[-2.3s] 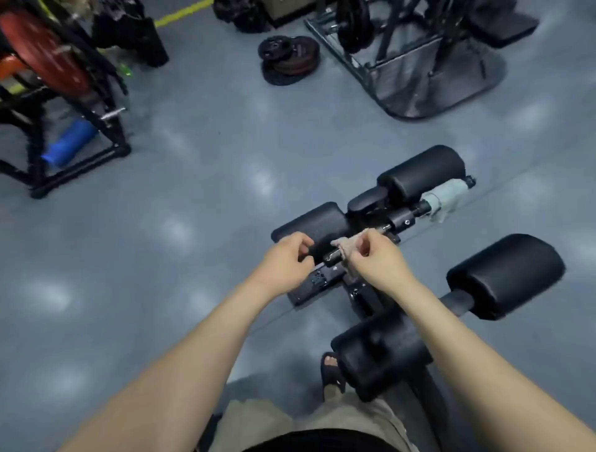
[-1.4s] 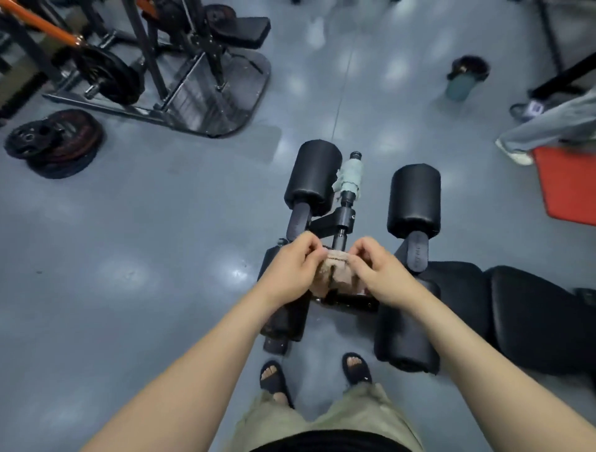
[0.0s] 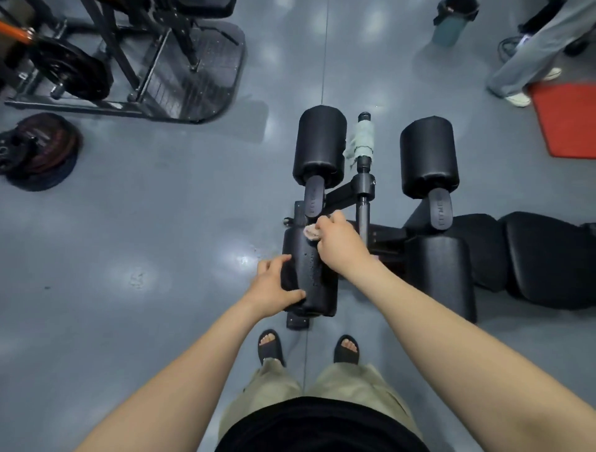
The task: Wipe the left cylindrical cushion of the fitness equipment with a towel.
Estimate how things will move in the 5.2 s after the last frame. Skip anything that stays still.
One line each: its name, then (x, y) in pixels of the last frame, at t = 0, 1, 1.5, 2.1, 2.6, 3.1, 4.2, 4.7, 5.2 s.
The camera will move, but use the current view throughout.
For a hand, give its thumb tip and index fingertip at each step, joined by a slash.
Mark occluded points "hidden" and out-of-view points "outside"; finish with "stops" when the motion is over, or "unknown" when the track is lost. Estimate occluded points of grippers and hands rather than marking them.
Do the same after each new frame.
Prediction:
small beige towel: (314, 232) (305, 233) (302, 292) (297, 289) (305, 226) (300, 258) (307, 261) (305, 229) (300, 277)
left hand: (304, 294)/(289, 257) (301, 307)/(290, 259) (284, 305)/(290, 261) (283, 303)/(289, 261) (290, 304)/(291, 262) (291, 304)/(282, 272) (295, 296)/(288, 270) (293, 300)/(285, 273) (285, 305)/(283, 276)
right hand: (325, 241)/(321, 232) (315, 234)/(313, 231) (311, 295)/(308, 291) (309, 295)/(306, 288) (316, 226)/(315, 224) (310, 259)/(306, 254) (316, 266)/(317, 258) (315, 232)/(312, 227) (309, 278)/(306, 274)

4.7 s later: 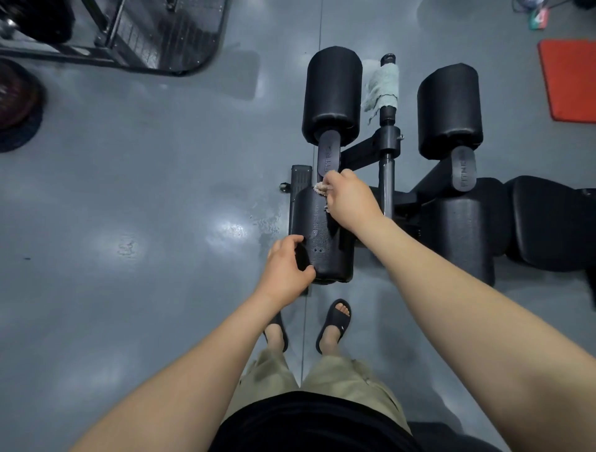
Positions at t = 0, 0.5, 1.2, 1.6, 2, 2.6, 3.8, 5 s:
small beige towel: (322, 189) (318, 241) (330, 275) (329, 239) (331, 203) (317, 211) (331, 291) (329, 190)
left hand: (311, 266)/(300, 237) (302, 271)/(298, 241) (301, 270)/(298, 241) (304, 270)/(300, 240) (308, 268)/(300, 240) (310, 268)/(304, 243) (298, 264)/(302, 244) (312, 268)/(308, 242)
right hand: (335, 192)/(330, 187) (329, 243)/(324, 238) (339, 272)/(329, 275) (331, 249)/(335, 241) (345, 213)/(339, 209) (337, 221)/(320, 212) (348, 303)/(331, 295) (348, 199)/(334, 191)

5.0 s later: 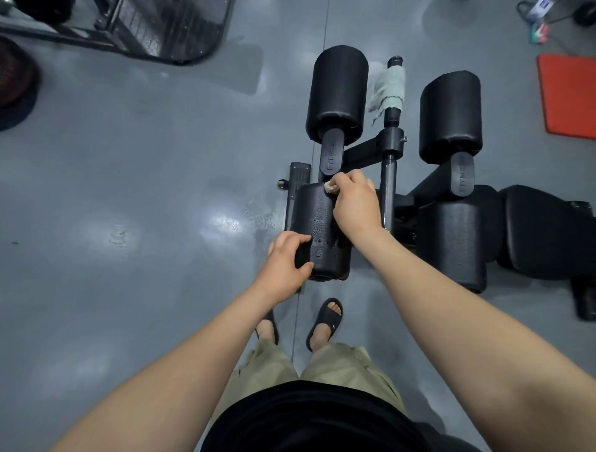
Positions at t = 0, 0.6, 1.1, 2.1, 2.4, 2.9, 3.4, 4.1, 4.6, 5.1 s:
small beige towel: (331, 187) (325, 225) (324, 259) (335, 221) (333, 183) (323, 213) (320, 250) (322, 287) (338, 229) (333, 191)
left hand: (310, 263)/(307, 238) (308, 263)/(305, 238) (308, 263)/(306, 239) (311, 264)/(314, 240) (313, 262)/(294, 232) (302, 262)/(297, 236) (300, 262)/(298, 236) (300, 260)/(297, 236) (305, 263)/(301, 236) (309, 263)/(304, 235)
right hand: (349, 197)/(335, 189) (343, 231)/(326, 225) (342, 268)/(326, 262) (349, 232)/(343, 224) (349, 195)/(340, 189) (341, 223)/(322, 216) (338, 262)/(320, 254) (339, 300)/(326, 294) (349, 227)/(343, 215) (347, 196)/(343, 183)

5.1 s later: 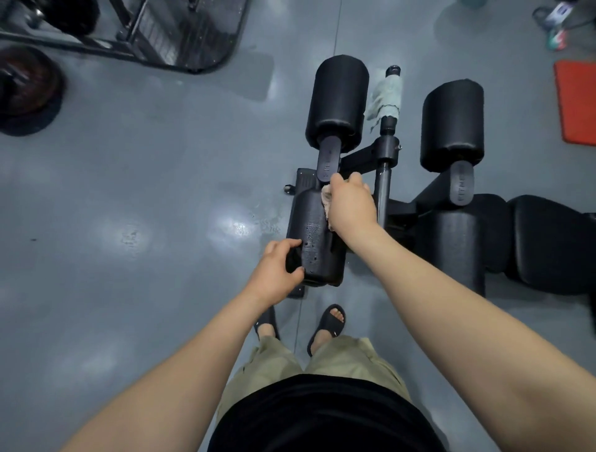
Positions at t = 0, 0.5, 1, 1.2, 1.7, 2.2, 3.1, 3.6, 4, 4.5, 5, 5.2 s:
small beige towel: (327, 198) (325, 190) (317, 225) (315, 240) (312, 268) (311, 282) (331, 188) (320, 208) (316, 243) (313, 277) (326, 269) (332, 222)
left hand: (301, 268)/(298, 241) (300, 269)/(304, 242) (300, 269)/(289, 239) (285, 267)/(288, 240) (293, 264)/(288, 242) (300, 264)/(290, 244) (311, 266)/(291, 236) (294, 258)/(293, 236) (289, 259)/(294, 237) (294, 259)/(294, 237) (296, 259)/(295, 237) (303, 260)/(301, 237)
right hand: (340, 203)/(336, 189) (334, 195)/(324, 190) (330, 232)/(318, 222) (327, 247)/(314, 239) (324, 276)/(312, 269) (326, 301)/(310, 287) (341, 193)/(330, 186) (336, 214)/(319, 207) (332, 248)/(316, 241) (331, 287)/(313, 278) (340, 279)/(328, 267) (342, 232)/(335, 221)

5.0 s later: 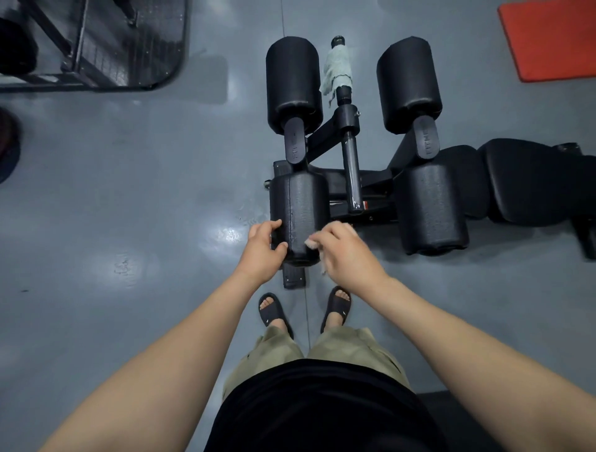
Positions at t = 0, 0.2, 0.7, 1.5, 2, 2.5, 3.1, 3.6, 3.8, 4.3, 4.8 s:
small beige towel: (313, 244) (308, 199) (291, 173) (291, 231) (297, 258) (308, 266) (306, 184) (299, 172) (291, 172) (295, 203) (299, 234)
left hand: (283, 242)/(278, 222) (290, 242)/(283, 220) (291, 241)/(276, 219) (271, 246)/(277, 222) (279, 239)/(278, 219) (286, 240)/(284, 218) (288, 243)/(279, 220) (288, 241)/(280, 220) (287, 241)/(284, 220) (277, 246)/(284, 220) (284, 242)/(286, 219)
right hand: (328, 250)/(314, 242) (321, 206)/(311, 197) (305, 174)/(291, 170) (305, 230)/(289, 231) (312, 256)/(295, 256) (327, 274)/(307, 272) (316, 182)/(308, 163) (304, 174)/(305, 169) (304, 173)/(295, 174) (313, 209)/(300, 205) (317, 242)/(302, 235)

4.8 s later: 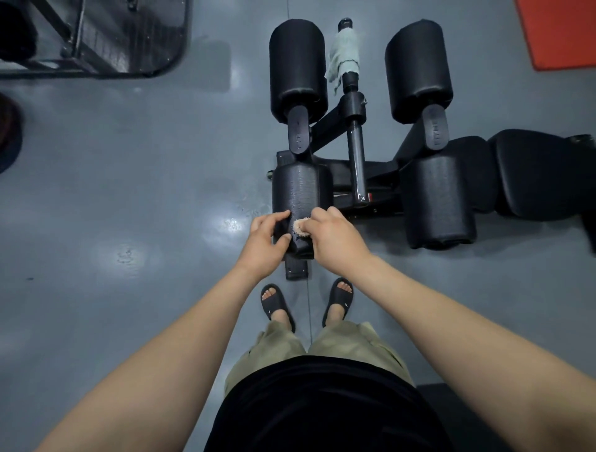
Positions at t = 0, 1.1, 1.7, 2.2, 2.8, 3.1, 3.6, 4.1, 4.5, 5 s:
small beige towel: (302, 227) (311, 165) (299, 160) (293, 188) (302, 232) (304, 244) (321, 259) (308, 255) (311, 221) (304, 195)
left hand: (287, 235)/(288, 212) (291, 235)/(282, 210) (295, 234)/(276, 213) (283, 241)/(279, 212) (286, 232)/(281, 211) (291, 235)/(282, 213) (291, 235)/(283, 214) stops
right hand: (320, 236)/(305, 229) (319, 170)/(319, 168) (312, 167)/(301, 162) (311, 195)/(292, 190) (321, 236)/(304, 234) (322, 247)/(305, 243) (340, 262)/(326, 258) (323, 260)/(314, 255) (324, 220)/(312, 199) (306, 197)/(309, 180)

